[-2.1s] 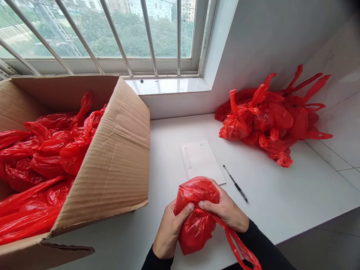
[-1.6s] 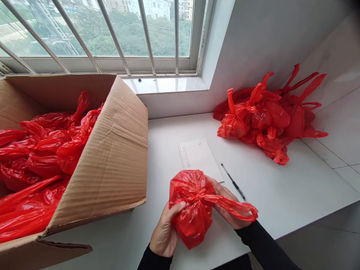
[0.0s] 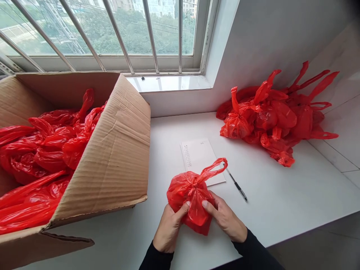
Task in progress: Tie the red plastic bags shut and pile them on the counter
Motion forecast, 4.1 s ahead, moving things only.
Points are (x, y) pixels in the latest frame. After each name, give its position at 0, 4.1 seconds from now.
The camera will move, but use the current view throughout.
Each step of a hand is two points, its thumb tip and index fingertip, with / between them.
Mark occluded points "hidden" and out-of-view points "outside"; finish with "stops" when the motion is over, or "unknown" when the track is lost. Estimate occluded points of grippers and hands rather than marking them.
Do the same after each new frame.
knotted red plastic bag: (236, 125) (232, 169)
left hand: (191, 200)/(194, 193) (178, 178)/(194, 178)
right hand: (204, 200)/(196, 194) (248, 162)/(240, 161)

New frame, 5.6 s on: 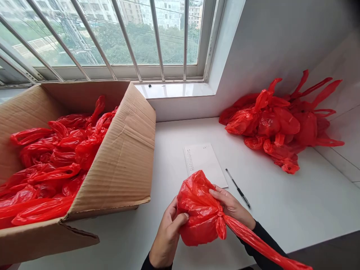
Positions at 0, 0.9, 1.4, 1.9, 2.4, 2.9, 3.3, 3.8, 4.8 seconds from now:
knotted red plastic bag: (199, 210) (200, 213) (198, 215) (199, 219) (193, 224) (197, 216) (205, 207) (197, 213) (194, 202)
left hand: (191, 213)/(191, 192) (196, 210)/(195, 194) (190, 203)/(196, 202) (195, 206)/(200, 203) (192, 206)/(195, 212) (198, 210)/(198, 208) (197, 214)/(198, 197) (187, 205)/(193, 198) (188, 202)/(193, 195)
right hand: (211, 190)/(205, 187) (209, 200)/(204, 193) unknown

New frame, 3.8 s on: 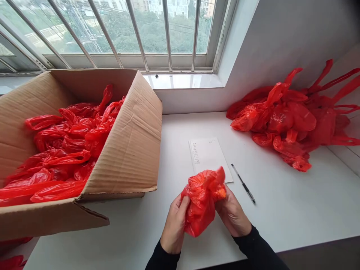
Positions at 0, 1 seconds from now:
knotted red plastic bag: (201, 202) (198, 192)
right hand: (214, 194)/(211, 181) (211, 191)/(210, 174)

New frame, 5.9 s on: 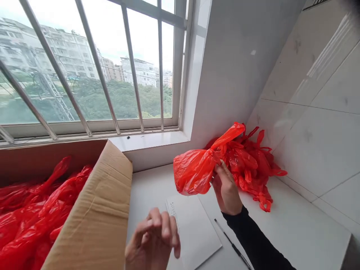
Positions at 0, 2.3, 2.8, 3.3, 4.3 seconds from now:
knotted red plastic bag: (195, 171) (177, 194) (175, 188) (167, 185) (170, 179)
left hand: (164, 215)/(169, 217) (172, 187)/(171, 185) unknown
right hand: (214, 165)/(210, 161) (194, 173)/(178, 182) (188, 175)/(183, 185) (189, 185)/(184, 168) (187, 181)/(186, 168)

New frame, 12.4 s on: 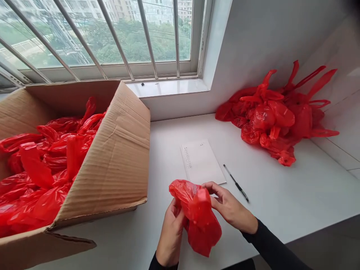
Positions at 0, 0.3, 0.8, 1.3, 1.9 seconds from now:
knotted red plastic bag: (197, 216) (196, 218) (205, 212) (201, 208) (197, 216)
left hand: (192, 204)/(192, 194) (191, 203)/(192, 191) (200, 210)/(196, 192) (189, 199)/(195, 193) (188, 199)/(195, 194)
right hand: (204, 197)/(197, 192) (202, 197)/(199, 197) (209, 188)/(203, 184) (207, 197)/(201, 186) (207, 190)/(201, 188)

